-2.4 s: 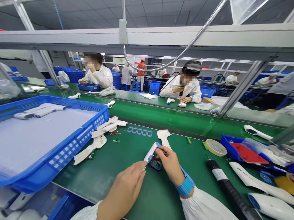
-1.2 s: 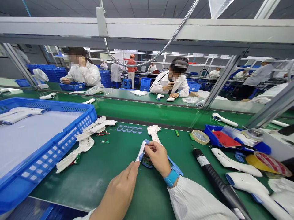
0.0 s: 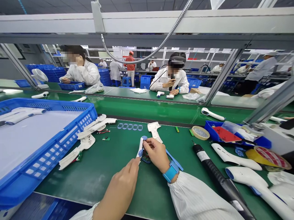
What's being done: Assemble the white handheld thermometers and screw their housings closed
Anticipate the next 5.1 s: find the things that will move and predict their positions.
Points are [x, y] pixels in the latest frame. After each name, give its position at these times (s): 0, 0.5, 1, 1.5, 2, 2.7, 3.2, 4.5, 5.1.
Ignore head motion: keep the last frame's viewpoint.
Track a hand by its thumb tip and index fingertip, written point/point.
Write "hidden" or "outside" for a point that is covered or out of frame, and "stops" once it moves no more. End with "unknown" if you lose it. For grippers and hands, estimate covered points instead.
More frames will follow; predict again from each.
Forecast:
white thermometer housing half: [140, 150] [141, 151] [136, 158] [135, 159] [122, 153] [127, 155] [133, 147] [118, 159] [111, 164]
wired circuit board assembly with blue display frame: [146, 157] [147, 157] [147, 157] [147, 157] [145, 153] hidden hidden [143, 145] [143, 145]
blue plastic trigger: [140, 153] [142, 152] [139, 152] [136, 152] [121, 148] [128, 148] [134, 142] [145, 167] [144, 168]
blue button strip: hidden hidden hidden hidden [126, 144] [134, 144] hidden [110, 164] [111, 163]
left hand: [134, 169]/[140, 159] [134, 169]/[143, 158] [133, 162]/[136, 157] [130, 162]/[132, 159] [117, 158]/[116, 155] [121, 158]/[121, 155] [133, 170]/[126, 150] [110, 162]/[114, 157] [111, 151]/[117, 165]
right hand: [144, 141]/[142, 143] [145, 141]/[143, 143] [146, 141]/[147, 143] [144, 138]/[146, 142] [148, 137]/[148, 140] [140, 147]/[138, 139] [133, 143]/[132, 137] [145, 168]/[142, 166] [116, 168]/[114, 168]

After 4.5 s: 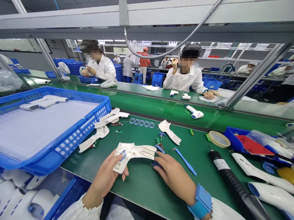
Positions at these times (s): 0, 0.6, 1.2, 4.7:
white thermometer housing half: [131, 152] [126, 155] [142, 137] hidden
blue button strip: [123, 155] [127, 153] [132, 135] [140, 140]
left hand: [125, 153]/[127, 149] [127, 142]/[131, 157] [111, 141]/[119, 138] [96, 140]/[96, 130]
right hand: [156, 165]/[153, 162] [132, 160]/[130, 159] [150, 134]/[152, 138] unknown

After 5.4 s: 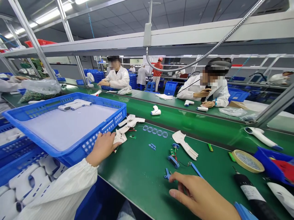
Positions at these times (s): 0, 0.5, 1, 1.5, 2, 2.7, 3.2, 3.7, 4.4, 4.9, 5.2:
white thermometer housing half: [119, 139] [106, 142] [48, 210] [69, 217] outside outside [79, 209] [138, 185] [151, 176] [155, 179] [155, 169]
blue plastic trigger: [168, 176] [168, 176] [168, 176] [168, 176] [168, 176] [168, 176] [168, 176] [168, 176] [172, 176] [179, 177] [174, 181]
left hand: [119, 141]/[116, 134] [106, 146]/[103, 141] [47, 219]/[49, 208] outside outside outside unknown
right hand: [171, 188]/[169, 185] [168, 199]/[165, 195] outside [85, 206]/[80, 217] [83, 219]/[88, 213] [88, 198]/[90, 194] outside unknown

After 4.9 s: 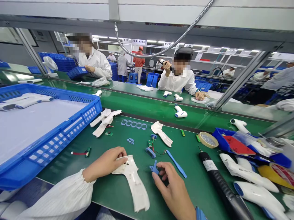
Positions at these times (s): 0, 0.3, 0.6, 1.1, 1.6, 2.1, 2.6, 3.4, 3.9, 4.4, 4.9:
white thermometer housing half: [131, 175] [131, 167] [134, 169] [133, 169] [134, 170] [134, 171] [132, 168] [126, 163] [135, 173] [134, 172] [130, 175]
blue plastic trigger: [154, 169] [148, 175] [139, 178] [139, 175] [138, 174] [136, 174] [134, 173] [120, 160] [129, 165] [128, 164] [125, 168]
blue button strip: [130, 141] [130, 141] [130, 141] [130, 141] [130, 141] [130, 141] [130, 141] [135, 137] [128, 152] [128, 152] [129, 157]
left hand: [126, 156]/[126, 158] [124, 161]/[125, 151] [129, 165]/[130, 154] [134, 172]/[131, 155] [134, 172]/[130, 158] [133, 177]/[129, 160] [130, 173]/[127, 155] [122, 145]/[124, 147] [128, 149]/[130, 151] [129, 148]/[130, 149] [131, 150]/[128, 153]
right hand: [155, 172]/[155, 169] [149, 181]/[150, 170] [140, 183]/[138, 173] [141, 180]/[139, 171] [140, 180]/[138, 171] [144, 189]/[137, 171] [147, 157]/[142, 154] [135, 137]/[135, 138] [132, 152]/[131, 156] [132, 155]/[129, 156] [133, 154]/[131, 144]

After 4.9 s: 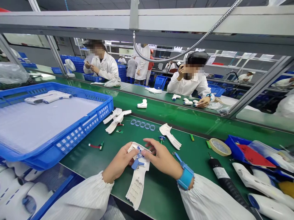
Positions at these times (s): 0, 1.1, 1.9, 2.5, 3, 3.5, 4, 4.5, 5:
white thermometer housing half: [140, 170] [140, 171] [136, 174] [152, 177] stops
wired circuit board assembly with blue display frame: [161, 140] [161, 140] [161, 140] [161, 148] [159, 150] [155, 145] [147, 138] [145, 152] [149, 175]
blue plastic trigger: [136, 164] [139, 164] [136, 168] [153, 173] stops
blue button strip: [140, 154] [145, 153] [144, 162] [161, 177] stops
left hand: [142, 147]/[139, 150] [146, 151]/[142, 150] [148, 157]/[146, 155] [161, 165]/[162, 158] [164, 153]/[157, 145] [160, 148]/[157, 142] [144, 140]/[149, 138] [146, 141]/[146, 145] [153, 162]/[152, 171]
right hand: [143, 151]/[142, 142] [146, 160]/[146, 155] [164, 140]/[162, 140] [167, 152]/[162, 146] [155, 140]/[158, 142] [154, 136]/[158, 138] [160, 137]/[162, 136] [157, 148]/[156, 146] [161, 178]/[155, 174]

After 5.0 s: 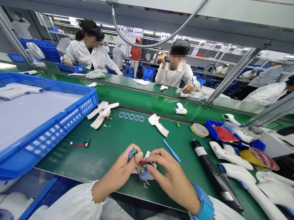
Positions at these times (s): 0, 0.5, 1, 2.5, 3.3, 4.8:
white thermometer housing half: [139, 170] [139, 170] [139, 170] [139, 170] [139, 170] [150, 160]
wired circuit board assembly with blue display frame: [138, 164] [141, 171] [143, 177] [143, 168] [144, 168] [150, 168]
left hand: [142, 151]/[141, 159] [141, 163]/[142, 169] [147, 183]/[153, 181] [145, 184]/[147, 169] [145, 183]/[147, 170] [145, 182]/[153, 175]
right hand: [150, 165]/[144, 162] [148, 178]/[147, 169] [152, 170]/[149, 165] [153, 170]/[152, 168] [153, 168]/[152, 167] [155, 169]/[154, 157]

